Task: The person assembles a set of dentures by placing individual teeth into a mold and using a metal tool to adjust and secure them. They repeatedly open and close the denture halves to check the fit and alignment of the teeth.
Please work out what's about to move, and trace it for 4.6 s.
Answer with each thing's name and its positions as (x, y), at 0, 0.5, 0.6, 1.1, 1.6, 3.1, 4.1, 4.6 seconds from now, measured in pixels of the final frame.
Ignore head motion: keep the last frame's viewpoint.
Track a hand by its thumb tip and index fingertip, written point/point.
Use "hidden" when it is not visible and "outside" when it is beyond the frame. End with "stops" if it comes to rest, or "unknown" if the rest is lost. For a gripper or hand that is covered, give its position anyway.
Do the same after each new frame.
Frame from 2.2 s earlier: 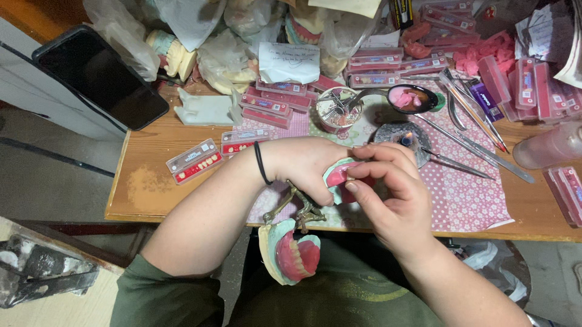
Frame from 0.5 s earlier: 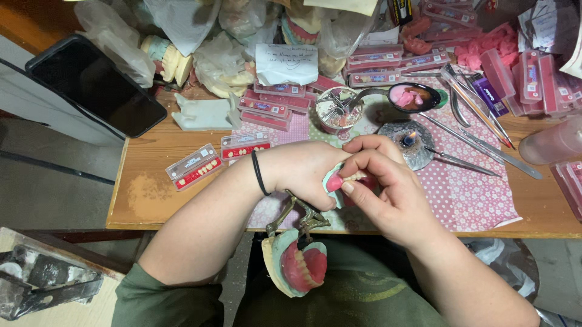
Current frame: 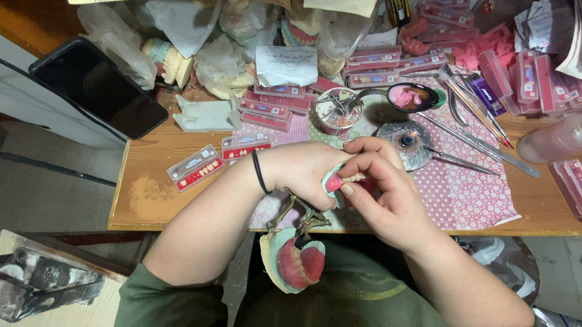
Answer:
denture casts on hinged metal articulator: (307, 222) (308, 222) (308, 221) (309, 221) (310, 221) (351, 206) (354, 195) (356, 194)
left hand: (329, 204)/(340, 180) (329, 203)/(337, 182) (330, 201)/(341, 181) (329, 200)/(339, 178) (336, 207)/(337, 179) (333, 160)/(381, 158) (328, 189)/(340, 150) (334, 191)/(346, 149)
right hand: (344, 186)/(342, 177) (345, 184)/(342, 176) (345, 183)/(341, 177) (343, 181)/(342, 176) (343, 181)/(343, 172) (349, 252)/(384, 138) (346, 240)/(369, 150) (348, 238)/(375, 150)

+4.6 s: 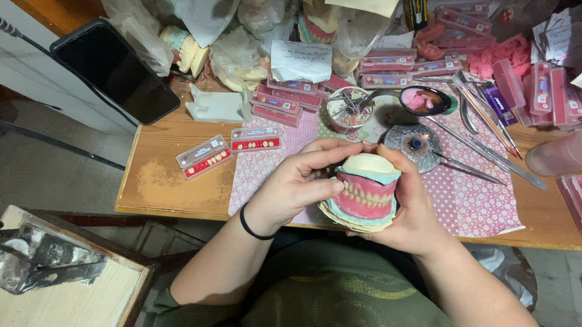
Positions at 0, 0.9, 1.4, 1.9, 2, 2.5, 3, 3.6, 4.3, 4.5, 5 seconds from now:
denture casts on hinged metal articulator: (364, 193) (365, 191) (364, 192) (364, 192) (364, 192) (365, 190) (374, 187) (360, 182) (346, 166) (343, 163) (341, 163)
metal wax carving tool: (469, 168) (469, 168) (469, 168) (469, 168) (469, 168) (469, 168) (469, 168) (469, 168) (469, 168) (469, 168) (492, 171)
left hand: (343, 188)/(357, 147) (345, 187)/(360, 148) (345, 186)/(360, 149) (343, 187)/(361, 149) (343, 188)/(361, 149) (346, 182)/(361, 147) (363, 229)/(369, 145) (319, 197)/(354, 151) (354, 193)/(325, 144) (350, 186)/(324, 140) (343, 187)/(325, 138)
right hand: (352, 236)/(386, 151) (351, 227)/(386, 152) (350, 227)/(386, 152) (352, 227)/(385, 152) (352, 227)/(384, 152) (352, 230)/(386, 151) (365, 234)/(391, 145) (342, 223)/(382, 152) (361, 231)/(384, 147) (454, 170)/(477, 164) (493, 172)/(473, 157)

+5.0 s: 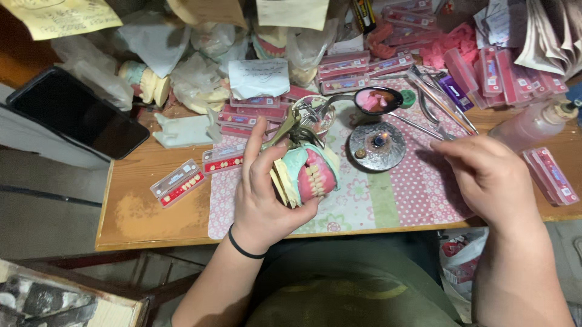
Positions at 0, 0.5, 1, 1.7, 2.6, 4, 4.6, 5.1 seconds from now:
denture casts on hinged metal articulator: (305, 171) (312, 175) (316, 174) (317, 176) stops
metal wax carving tool: (455, 156) (459, 117) (445, 120) (429, 148) (428, 135) (390, 172) (405, 184) (426, 202)
left hand: (312, 194)/(283, 150) (318, 195)/(290, 151) (322, 196)/(294, 152) (324, 197)/(297, 151) (321, 202)/(299, 149) (323, 202)/(299, 150) stops
right hand: (456, 157)/(435, 146) (477, 112)/(446, 105) (454, 115)/(441, 111) (451, 148)/(436, 144) (456, 135)/(437, 135) (412, 176)/(397, 169) (423, 193)/(411, 182) (430, 212)/(419, 201)

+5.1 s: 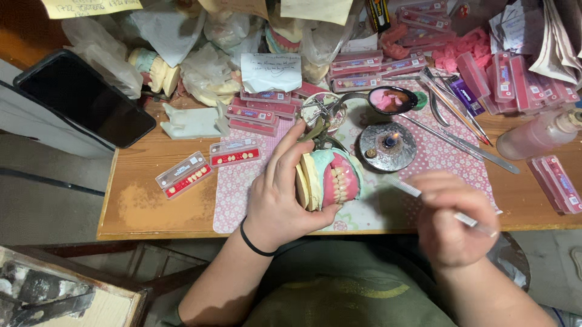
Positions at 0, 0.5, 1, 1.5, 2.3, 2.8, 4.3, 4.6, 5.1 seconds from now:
metal wax carving tool: (438, 204) (454, 122) (407, 173) (412, 179) (405, 202) (456, 122) (421, 195) (413, 198) (415, 208)
right hand: (441, 214)/(430, 203) (470, 116)/(454, 115) (432, 173)/(415, 168) (436, 185)/(419, 177) (419, 221)/(399, 199) (469, 115)/(451, 114) (442, 206)/(421, 194) (435, 210)/(413, 198) (435, 223)/(413, 210)

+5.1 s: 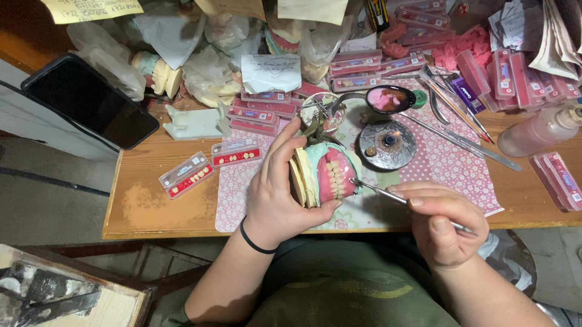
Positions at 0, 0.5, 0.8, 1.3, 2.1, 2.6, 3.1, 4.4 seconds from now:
denture casts on hinged metal articulator: (324, 172) (323, 172) (324, 173) (324, 172) (325, 173) (338, 179) (346, 190) (335, 178)
metal wax carving tool: (414, 205) (398, 218) (409, 212) (464, 137) (379, 175) (394, 170) (404, 164) (444, 150)
left hand: (338, 200)/(301, 142) (337, 199)/(299, 143) (337, 201)/(299, 143) (336, 199)/(301, 141) (347, 212)/(289, 139) (334, 217)/(299, 161) (325, 223)/(317, 182) (335, 219)/(297, 184)
right hand: (434, 220)/(412, 207) (408, 244)/(393, 219) (426, 244)/(409, 218) (474, 137)/(464, 131) (346, 225)/(372, 200) (349, 239)/(386, 194) (355, 236)/(395, 192) (458, 156)/(447, 135)

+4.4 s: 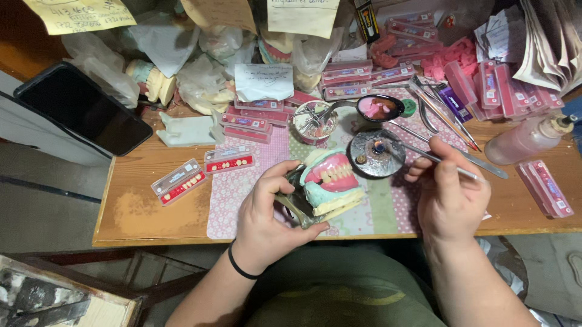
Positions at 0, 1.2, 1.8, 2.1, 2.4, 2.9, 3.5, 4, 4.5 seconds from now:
metal wax carving tool: (432, 157) (446, 134) (398, 188) (422, 184) (414, 203) (405, 189) (380, 193) stops
left hand: (327, 225)/(288, 190) (325, 208)/(295, 189) (324, 205)/(297, 190) (323, 207)/(296, 192) (322, 207)/(296, 192) (323, 205)/(295, 197) (324, 211)/(296, 202) (318, 235)/(292, 191) (297, 201)/(318, 145)
right hand: (445, 163)/(436, 142) (464, 126)/(443, 127) (417, 189)/(396, 187) (435, 187)/(413, 172) (430, 215)/(402, 189) (430, 184)/(406, 187) (334, 231)/(377, 199) (339, 221)/(378, 196) (337, 223)/(375, 198)

